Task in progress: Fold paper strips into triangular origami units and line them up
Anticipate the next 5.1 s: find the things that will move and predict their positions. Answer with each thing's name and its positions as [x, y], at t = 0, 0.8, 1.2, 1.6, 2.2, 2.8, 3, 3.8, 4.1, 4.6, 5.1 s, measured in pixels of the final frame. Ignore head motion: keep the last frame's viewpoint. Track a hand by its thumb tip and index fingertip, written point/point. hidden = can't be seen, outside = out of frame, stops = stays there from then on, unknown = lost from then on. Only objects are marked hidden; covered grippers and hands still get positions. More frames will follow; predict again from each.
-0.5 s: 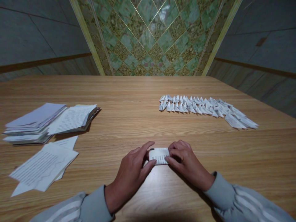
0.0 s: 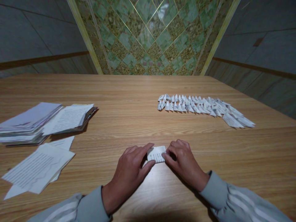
folded printed paper with a gray band: [157, 154] [158, 151] [159, 148] [158, 153] [159, 154] [158, 154] [158, 153] [157, 152] [159, 153] [158, 153] [152, 156]
left hand: [152, 160]/[152, 146] [150, 158]/[153, 149] [153, 165]/[159, 156] [152, 163]/[153, 145] [151, 159]/[151, 152] [152, 159]/[156, 154] [151, 158]/[156, 154] [158, 165]/[163, 156] [158, 168]/[165, 158] [153, 168]/[160, 161] [139, 174]/[148, 165]
right hand: [163, 154]/[168, 159] [165, 153]/[168, 156] [165, 152]/[168, 156] [166, 157]/[167, 159] [164, 155]/[169, 162] [163, 155]/[161, 149] [164, 154]/[162, 146] [162, 154]/[162, 145] [171, 150]/[167, 152] [171, 163]/[168, 166] [174, 163]/[174, 170]

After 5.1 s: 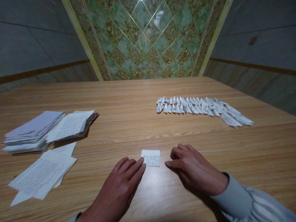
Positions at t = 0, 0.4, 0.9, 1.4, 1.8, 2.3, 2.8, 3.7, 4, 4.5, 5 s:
folded printed paper with a gray band: [151, 158] [152, 158] [157, 153] [160, 156] [159, 155] [158, 154] [157, 153] [157, 153] [157, 153] [158, 152] [159, 156]
left hand: [138, 177]/[147, 168] [138, 182]/[146, 166] [147, 160]/[154, 151] [154, 158]/[162, 145] [154, 158]/[157, 166] [155, 168]/[154, 169] [151, 159]/[149, 164] [149, 159]/[146, 161] [150, 159]/[149, 158] [157, 165]/[157, 163] [153, 162]/[155, 161]
right hand: [173, 165]/[173, 172] [161, 167]/[159, 168] [166, 160]/[166, 164] [171, 151]/[166, 152] [170, 158]/[161, 160] [168, 162]/[163, 163] [161, 164]/[162, 164] [160, 159]/[163, 160] [161, 160]/[164, 159] [163, 160]/[165, 159] [166, 160]/[160, 157]

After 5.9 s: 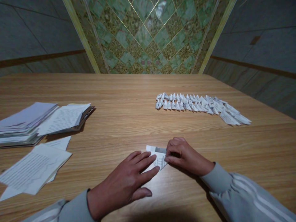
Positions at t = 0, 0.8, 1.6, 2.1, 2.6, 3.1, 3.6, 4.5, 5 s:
folded printed paper with a gray band: [159, 157] [157, 155] [159, 156] [156, 153] [156, 155] [156, 156] [156, 156] [157, 162] [158, 164]
left hand: [153, 199]/[160, 170] [154, 197]/[161, 165] [156, 205]/[161, 168] [158, 206]/[163, 167] outside/[163, 166] outside/[161, 168] [157, 221]/[161, 167] [158, 208]/[165, 174] [156, 199]/[163, 178]
right hand: [164, 159]/[168, 161] [163, 156]/[165, 156] [164, 154]/[171, 147] [160, 185]/[153, 162] [164, 189]/[156, 160] [170, 179]/[163, 156] [165, 154]/[161, 149] [165, 162]/[165, 155] [163, 162]/[164, 161]

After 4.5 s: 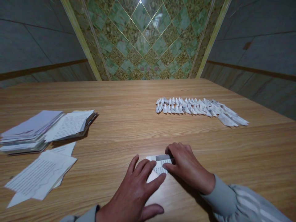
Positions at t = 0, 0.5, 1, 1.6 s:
left hand: [162, 211]/[167, 176] [160, 202]/[166, 180] [159, 197]/[164, 177] [159, 196]/[163, 177]
right hand: [166, 165]/[167, 157] [165, 165]/[166, 163] stops

